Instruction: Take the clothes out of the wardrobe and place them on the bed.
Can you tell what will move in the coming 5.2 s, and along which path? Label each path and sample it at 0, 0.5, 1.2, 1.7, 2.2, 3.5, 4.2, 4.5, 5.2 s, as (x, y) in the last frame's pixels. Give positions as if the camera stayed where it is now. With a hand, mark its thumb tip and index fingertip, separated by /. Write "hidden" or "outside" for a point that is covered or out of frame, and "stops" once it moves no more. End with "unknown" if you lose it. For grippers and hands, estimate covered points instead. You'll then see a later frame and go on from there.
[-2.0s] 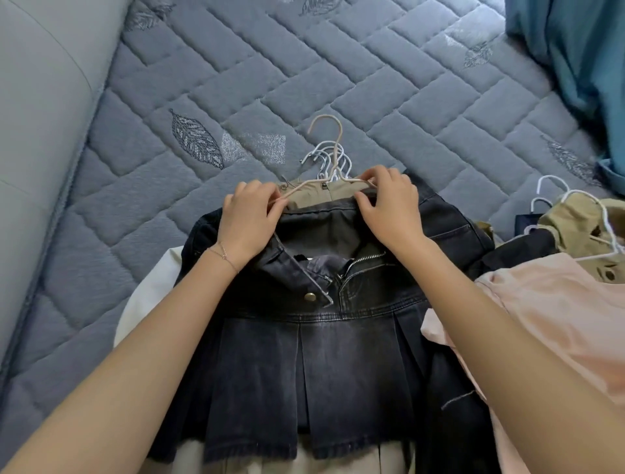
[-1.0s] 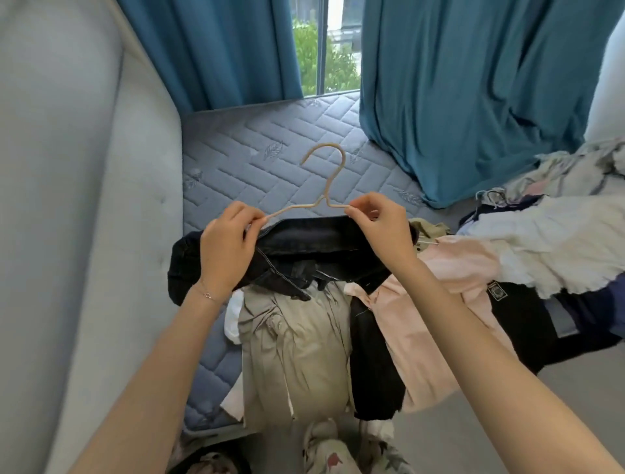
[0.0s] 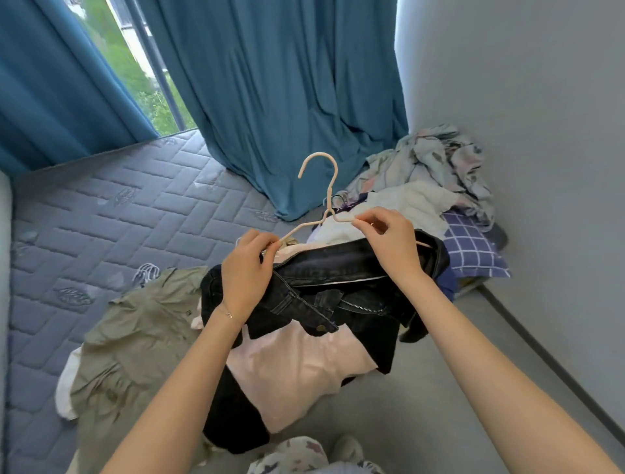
black pleated denim skirt on hanger: (327, 303) (375, 278) (394, 240) (365, 253) (363, 253) (378, 229) stops
left hand: (276, 241)/(278, 245) (344, 200)/(344, 202) (373, 183)/(373, 186) (339, 204)/(341, 206) (340, 213)/(335, 206) (163, 337)/(145, 324) (56, 335)/(44, 322) (54, 335)/(49, 324) (115, 313)/(112, 310)
right hand: (354, 222)/(354, 223) (408, 180)/(409, 183) (410, 150)/(413, 153) (366, 182)/(366, 183) (363, 197)/(360, 186) (234, 287)/(223, 264) (142, 301)/(131, 278) (124, 306)/(122, 285) (154, 290)/(156, 276)

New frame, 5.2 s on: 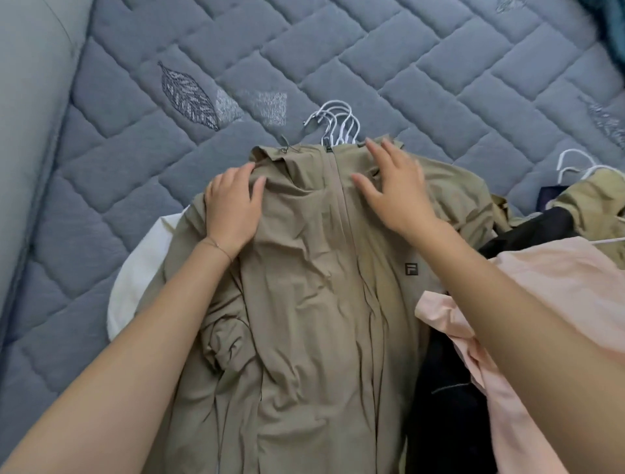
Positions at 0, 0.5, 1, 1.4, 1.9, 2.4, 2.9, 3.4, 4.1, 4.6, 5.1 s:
khaki zip jacket on hanger: (317, 303) (306, 316) outside hidden hidden hidden hidden hidden (562, 383) (550, 328) (550, 328)
left hand: (259, 178)/(251, 167) (213, 186)/(212, 199) unknown
right hand: (357, 173)/(369, 141) (366, 173)/(382, 194) unknown

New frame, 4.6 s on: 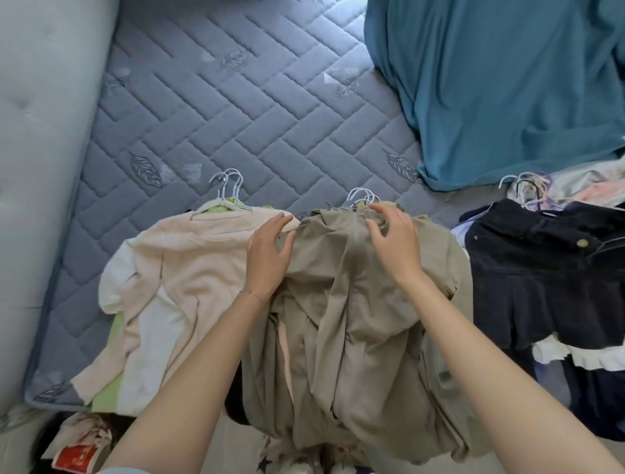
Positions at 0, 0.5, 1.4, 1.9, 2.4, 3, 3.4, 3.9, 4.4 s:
beige ribbed top on hanger: (200, 279) (200, 279) (200, 279) (218, 301) (130, 295) outside outside outside outside
left hand: (291, 233)/(292, 219) (204, 244)/(203, 228) (185, 218)/(186, 212) (162, 223)/(164, 228) outside unknown
right hand: (368, 220)/(369, 207) (275, 229)/(277, 209) (240, 215)/(249, 201) (220, 210)/(226, 215) (89, 176)/(103, 188) unknown

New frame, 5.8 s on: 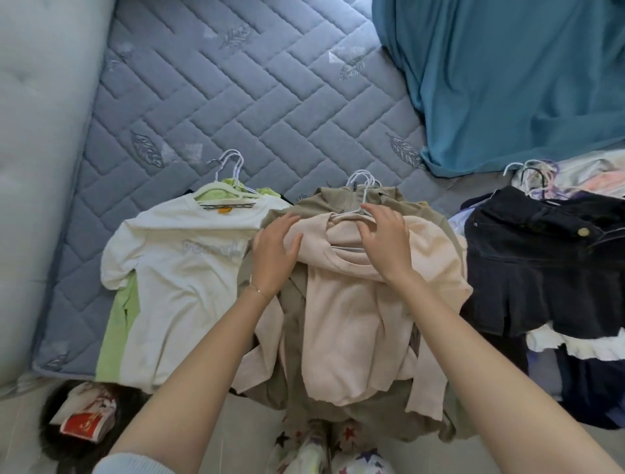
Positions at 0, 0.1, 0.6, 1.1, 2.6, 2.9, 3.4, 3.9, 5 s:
white T-shirt on hanger: (190, 283) (190, 283) (190, 283) (190, 283) (163, 293) (61, 304) outside hidden outside
left hand: (299, 233)/(300, 219) (283, 238)/(283, 222) (167, 254)/(166, 230) (155, 249)/(154, 233) (113, 211)/(114, 216) outside outside unknown
right hand: (360, 224)/(361, 208) (349, 226)/(349, 208) (242, 252)/(251, 226) (208, 241)/(222, 221) (172, 206)/(194, 205) (81, 193)/(105, 200) outside unknown

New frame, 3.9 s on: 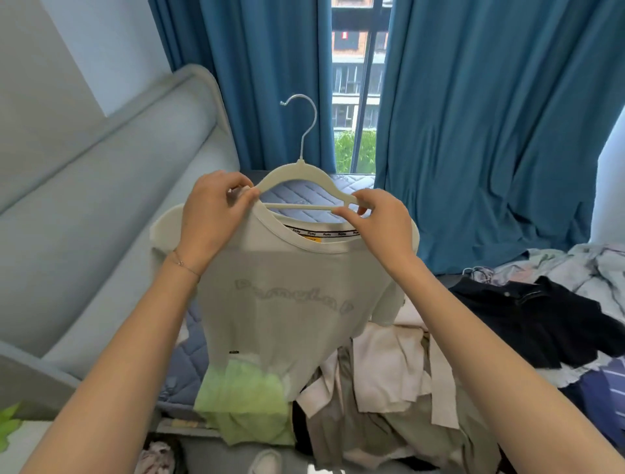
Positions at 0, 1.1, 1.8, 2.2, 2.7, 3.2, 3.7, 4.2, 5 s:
white T-shirt on hanger: (288, 303) (416, 319) (382, 350) (384, 359) (405, 348) stops
lime green hooded jacket on hanger: (249, 401) (249, 401) (249, 401) (249, 401) (249, 401) (249, 401) (249, 401) (249, 401) (263, 328)
left hand: (258, 187)/(255, 193) (394, 237)/(389, 245) (365, 278)/(362, 282) (363, 283)/(361, 280) (335, 272)/(332, 265) (283, 282)/(282, 272) (271, 293)/(267, 284) (273, 288)/(271, 284) (260, 280)/(259, 283)
right hand: (336, 205)/(352, 209) (449, 243)/(457, 240) (404, 281)/(406, 279) (398, 283)/(399, 278) (379, 273)/(379, 263) (323, 281)/(326, 272) (308, 296)/(314, 286) (304, 292)/(312, 281) (300, 284)/(303, 287)

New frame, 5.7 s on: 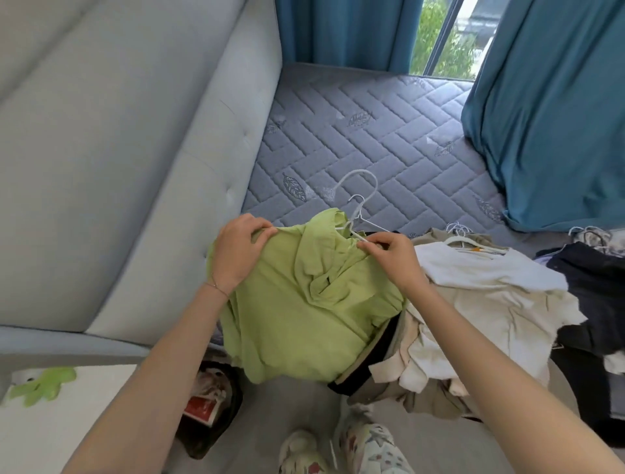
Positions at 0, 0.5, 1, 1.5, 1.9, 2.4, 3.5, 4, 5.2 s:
lime green hooded jacket on hanger: (298, 303) (237, 376) outside outside outside (609, 357) (487, 321) (465, 353) (465, 353)
left hand: (276, 229)/(273, 234) (184, 259)/(186, 258) (106, 250)/(85, 289) (575, 408)/(557, 418) outside (556, 229)/(548, 239) (437, 246)/(436, 238) (386, 244)/(383, 232) (328, 225)/(326, 221)
right hand: (358, 244)/(359, 246) (315, 298)/(325, 307) (424, 406)/(444, 427) outside outside outside (490, 248)/(488, 239) (442, 244)/(443, 229) (371, 233)/(377, 225)

